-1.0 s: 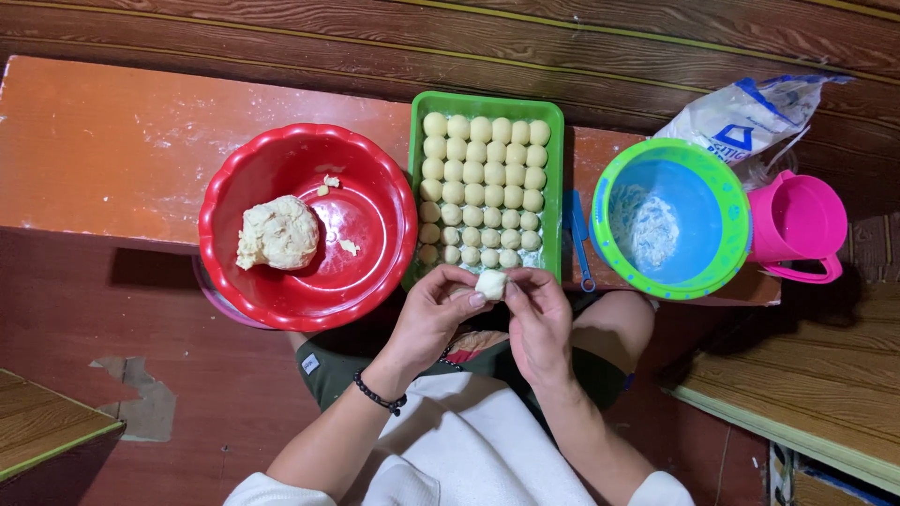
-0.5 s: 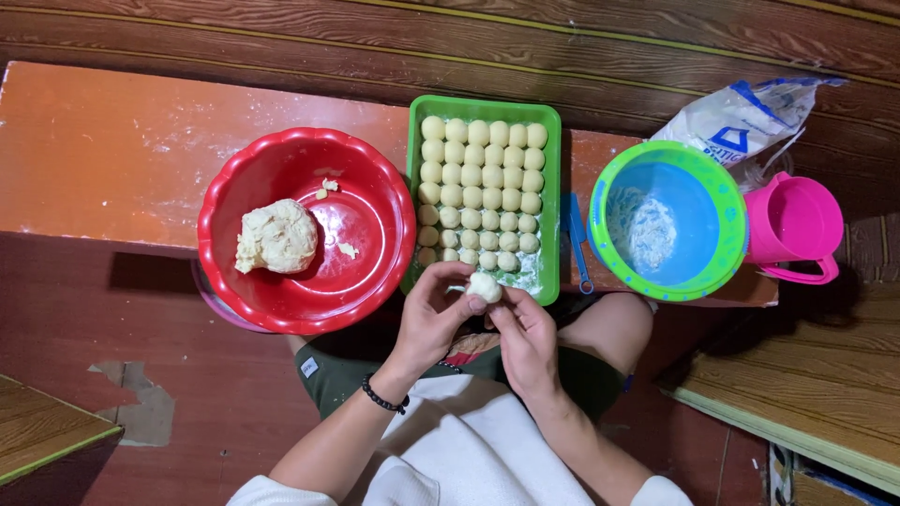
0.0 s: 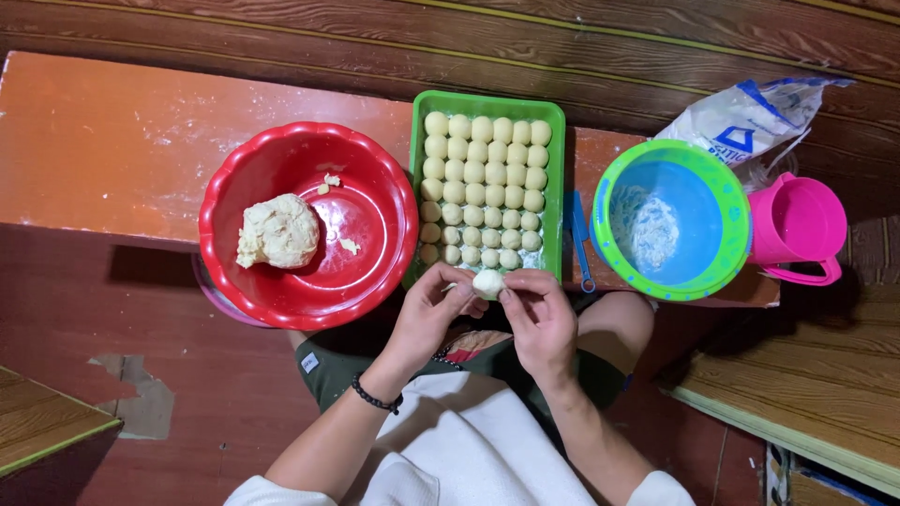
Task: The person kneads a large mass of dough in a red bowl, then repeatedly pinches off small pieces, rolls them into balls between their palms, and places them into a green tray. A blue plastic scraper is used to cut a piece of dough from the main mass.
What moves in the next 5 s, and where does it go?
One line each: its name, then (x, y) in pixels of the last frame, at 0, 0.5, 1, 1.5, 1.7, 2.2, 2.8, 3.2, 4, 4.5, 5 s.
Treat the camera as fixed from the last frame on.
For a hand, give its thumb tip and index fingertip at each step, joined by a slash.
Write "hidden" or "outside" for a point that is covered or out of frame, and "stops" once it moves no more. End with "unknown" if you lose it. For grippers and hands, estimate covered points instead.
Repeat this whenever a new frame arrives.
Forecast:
small dough ball: (488, 284) (483, 286) (479, 283) (489, 273) (481, 276) (488, 275) (489, 291) (490, 294) (491, 303) stops
left hand: (474, 290)/(472, 287) (470, 287)/(469, 276) (472, 283)/(464, 278) (478, 291)/(473, 283) (474, 286)/(462, 275) (483, 290)/(472, 274) (484, 310)/(477, 276) (480, 305)/(479, 285) stops
right hand: (504, 293)/(509, 285) (500, 301)/(504, 293) (492, 305)/(493, 297) (505, 283)/(511, 277) (503, 288)/(505, 281) (493, 295)/(494, 287) (494, 302)/(496, 276) (496, 308)/(499, 286) (494, 319)/(495, 288) stops

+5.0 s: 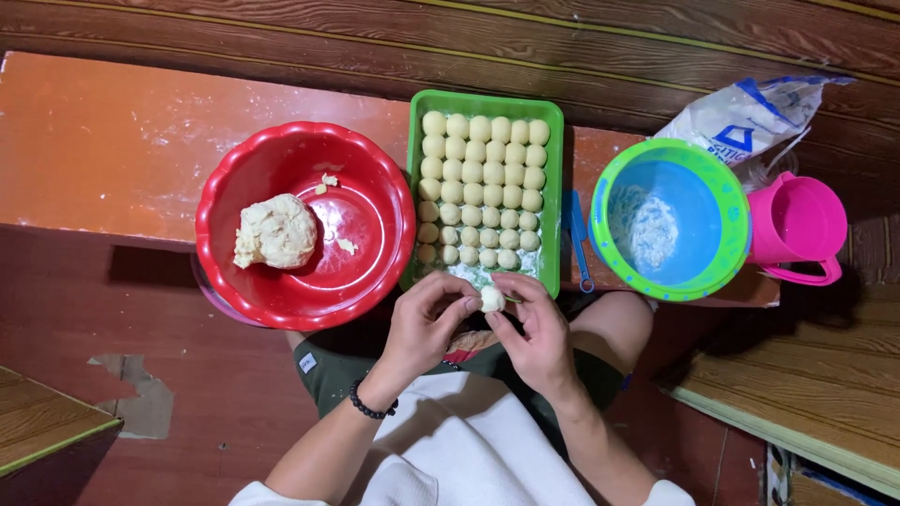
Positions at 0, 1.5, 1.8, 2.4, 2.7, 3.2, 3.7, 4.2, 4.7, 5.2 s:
small dough ball: (491, 299) (499, 296) (457, 293) hidden hidden hidden hidden (479, 308) (545, 269) (531, 263)
left hand: (477, 299)/(478, 294) (440, 281)/(455, 277) (441, 259)/(483, 261) (453, 261)/(494, 252) (438, 267)/(487, 258) (445, 257)/(492, 249) (471, 267)/(510, 263) (467, 257)/(510, 244) (455, 270)/(466, 262) (454, 294)/(449, 306)
right hand: (490, 311)/(497, 284) (506, 297)/(500, 268) (456, 324)/(471, 278) (428, 320)/(427, 250) (429, 322)/(427, 258) (442, 306)/(459, 244) (421, 334)/(434, 265) (468, 326)/(483, 284) (539, 281)/(543, 260) (528, 273)/(535, 258)

